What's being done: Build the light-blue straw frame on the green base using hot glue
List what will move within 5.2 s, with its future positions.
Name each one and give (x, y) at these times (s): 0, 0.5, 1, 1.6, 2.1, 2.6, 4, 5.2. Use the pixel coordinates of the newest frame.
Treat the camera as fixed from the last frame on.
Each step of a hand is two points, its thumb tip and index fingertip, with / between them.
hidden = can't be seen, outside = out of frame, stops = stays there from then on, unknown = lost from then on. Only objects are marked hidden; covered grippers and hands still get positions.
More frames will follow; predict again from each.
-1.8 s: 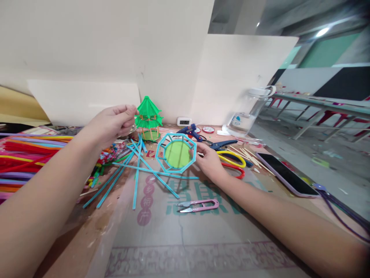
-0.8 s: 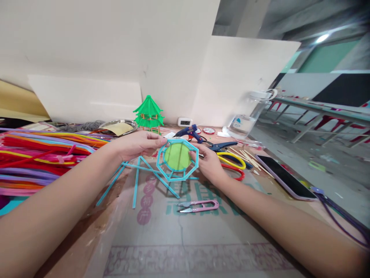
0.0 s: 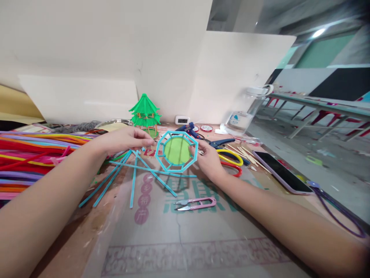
light-blue straw frame with green base: (177, 152) (178, 152) (178, 150) (190, 141) (188, 144) (188, 146) (186, 146) hidden
left hand: (153, 145)/(149, 147) (163, 153)/(158, 158) (147, 125)/(145, 128) (145, 120)/(139, 129) (166, 140)/(165, 142) (169, 148)/(171, 147) (168, 149)/(166, 143) (165, 152)/(164, 156)
right hand: (190, 147)/(187, 140) (190, 146)/(186, 141) (190, 146)/(187, 141) (190, 148)/(185, 143) (187, 148)/(179, 141) stops

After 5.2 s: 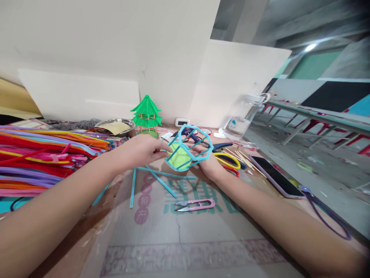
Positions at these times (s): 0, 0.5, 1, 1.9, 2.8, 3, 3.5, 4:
light-blue straw frame with green base: hidden (178, 155) (186, 147) (187, 148) (188, 146) (190, 144) (189, 148) (189, 148)
left hand: (166, 154)/(165, 157) (165, 165)/(167, 165) (156, 148)/(155, 150) (169, 147)/(166, 141) (177, 139)/(171, 148) (181, 146)/(178, 144) (187, 149)/(180, 153) (183, 158)/(179, 158)

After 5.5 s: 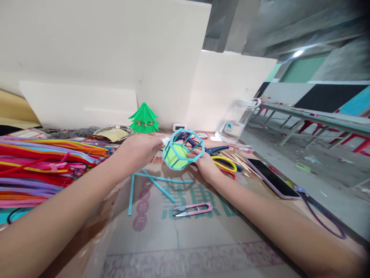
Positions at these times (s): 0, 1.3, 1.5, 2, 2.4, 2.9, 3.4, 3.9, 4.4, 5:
light-blue straw frame with green base: (183, 150) (172, 170) (174, 167) (173, 168) (172, 168) (174, 156) (171, 154) stops
light-blue straw: (151, 177) (151, 177) (151, 177) (151, 177) (151, 177) (151, 177) (151, 177) (151, 177) (151, 177) (161, 176)
left hand: (160, 145)/(157, 149) (175, 162)/(175, 159) (177, 162)/(174, 164) (179, 150)/(180, 147) (182, 152)/(183, 153) (154, 130)/(152, 134) (132, 166)/(135, 163) (145, 175)/(145, 174) (139, 141)/(140, 128) (147, 180)/(149, 176)
right hand: (185, 155)/(185, 154) (181, 160)/(176, 153) (181, 159)/(176, 153) (181, 159)/(177, 153) (183, 159)/(178, 153) (187, 157)/(181, 154) (187, 155)/(190, 159) (186, 156)/(188, 161) (184, 159)/(185, 159) (182, 179)/(183, 179)

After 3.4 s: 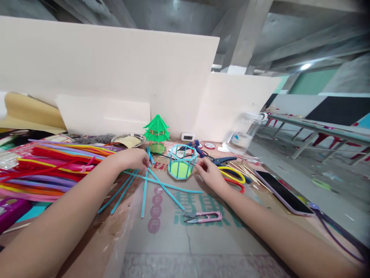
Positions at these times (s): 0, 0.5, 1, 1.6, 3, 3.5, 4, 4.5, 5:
light-blue straw: (162, 184) (162, 184) (162, 184) (175, 183) (187, 160) (188, 147) (206, 148) stops
left hand: (146, 172)/(149, 169) (158, 181)/(157, 180) (152, 149)/(154, 137) (159, 185)/(161, 182) (172, 161)/(170, 167) (160, 146)/(155, 151) (170, 147)/(168, 147) (171, 158)/(177, 156) (184, 165)/(186, 164)
right hand: (196, 164)/(199, 168) (195, 165)/(197, 169) (193, 168)/(194, 167) (191, 187)/(192, 187) (203, 161)/(198, 162) (220, 150)/(217, 151) (219, 151)/(213, 151) (218, 151)/(212, 148) (214, 152)/(207, 149)

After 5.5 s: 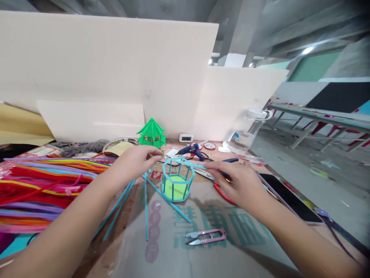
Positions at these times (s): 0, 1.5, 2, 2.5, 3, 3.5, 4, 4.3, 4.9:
light-blue straw: (199, 167) (193, 172) (193, 173) (193, 173) (193, 174) (197, 172) stops
left hand: (161, 159)/(162, 157) (169, 170)/(169, 179) (172, 169)/(164, 183) (173, 170)/(167, 183) (174, 171)/(167, 185) (174, 174)/(168, 185) stops
right hand: (212, 170)/(203, 165) (204, 171)/(201, 174) (203, 172)/(200, 174) (203, 172)/(200, 173) (203, 173)/(200, 175) (207, 172)/(202, 172) (211, 175)/(205, 175) stops

